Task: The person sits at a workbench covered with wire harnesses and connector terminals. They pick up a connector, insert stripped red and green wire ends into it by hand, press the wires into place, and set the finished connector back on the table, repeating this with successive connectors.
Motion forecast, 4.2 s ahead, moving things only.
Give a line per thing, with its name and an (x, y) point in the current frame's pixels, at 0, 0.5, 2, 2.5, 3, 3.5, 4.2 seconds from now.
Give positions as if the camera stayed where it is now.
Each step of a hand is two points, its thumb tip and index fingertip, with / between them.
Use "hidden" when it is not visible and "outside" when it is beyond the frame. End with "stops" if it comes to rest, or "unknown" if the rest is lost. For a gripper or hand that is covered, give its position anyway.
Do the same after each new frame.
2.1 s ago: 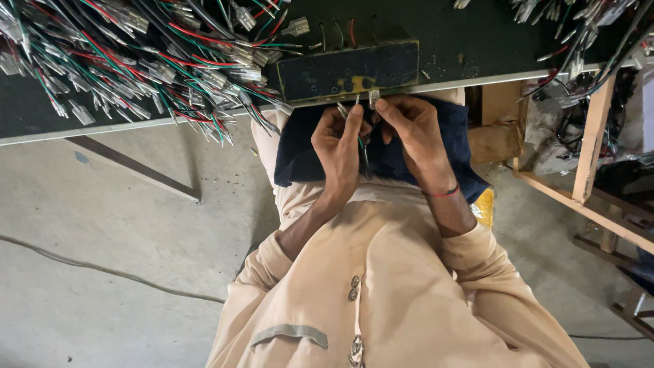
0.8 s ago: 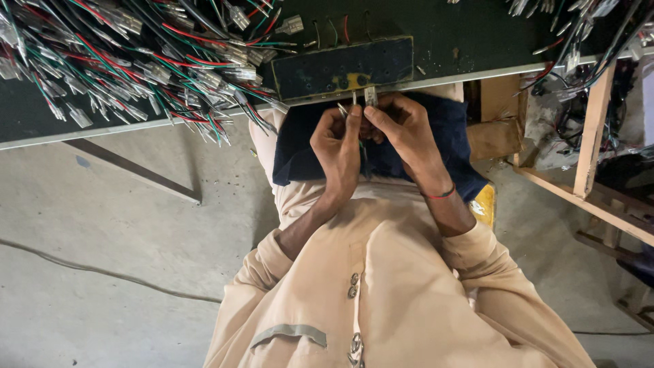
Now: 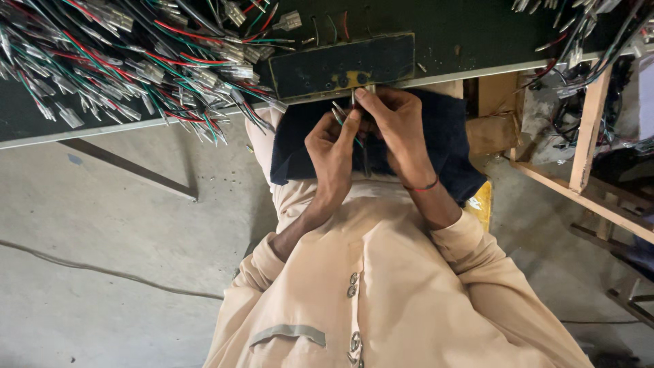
black ignition switch cable with coloured wires and clear connector: (362, 139) (362, 139) (361, 139) (361, 140) (351, 142) (347, 140) (353, 159)
left hand: (354, 112)/(359, 116) (354, 110)/(360, 113) (351, 111)/(353, 113) (350, 114)/(352, 114) (336, 100)/(351, 113) (339, 86)/(354, 109) (328, 83)/(328, 110)
right hand: (362, 91)/(359, 104) (363, 94)/(360, 106) (364, 89)/(359, 98) (364, 91)/(358, 97) (365, 90)/(360, 98) (378, 94)/(367, 110) (418, 116)/(419, 108)

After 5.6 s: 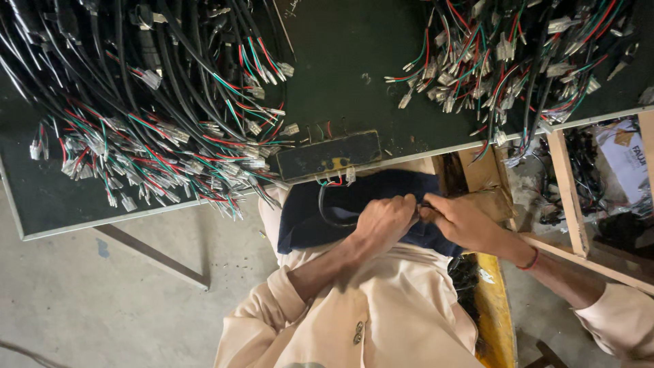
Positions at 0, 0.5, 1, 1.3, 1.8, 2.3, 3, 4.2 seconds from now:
black ignition switch cable with coloured wires and clear connector: (335, 223) (339, 222) (333, 226) (330, 229) (322, 226) (314, 223) (368, 220) hidden
keys on a ring: (425, 209) (455, 223) (454, 208) (439, 207) (425, 210) hidden hidden hidden
left hand: (417, 217)/(405, 211) (440, 228)/(430, 211) (426, 227)/(412, 222) (421, 233)/(410, 220) (404, 233)/(401, 225) (385, 233)/(387, 225) (370, 289)/(375, 263) (125, 106)/(94, 84)
right hand: (426, 214)/(428, 212) (464, 238)/(459, 219) (463, 215)/(462, 198) (442, 217)/(457, 202) (415, 222)/(437, 212) (385, 228)/(394, 204) (345, 284)/(334, 269) (507, 131)/(508, 130)

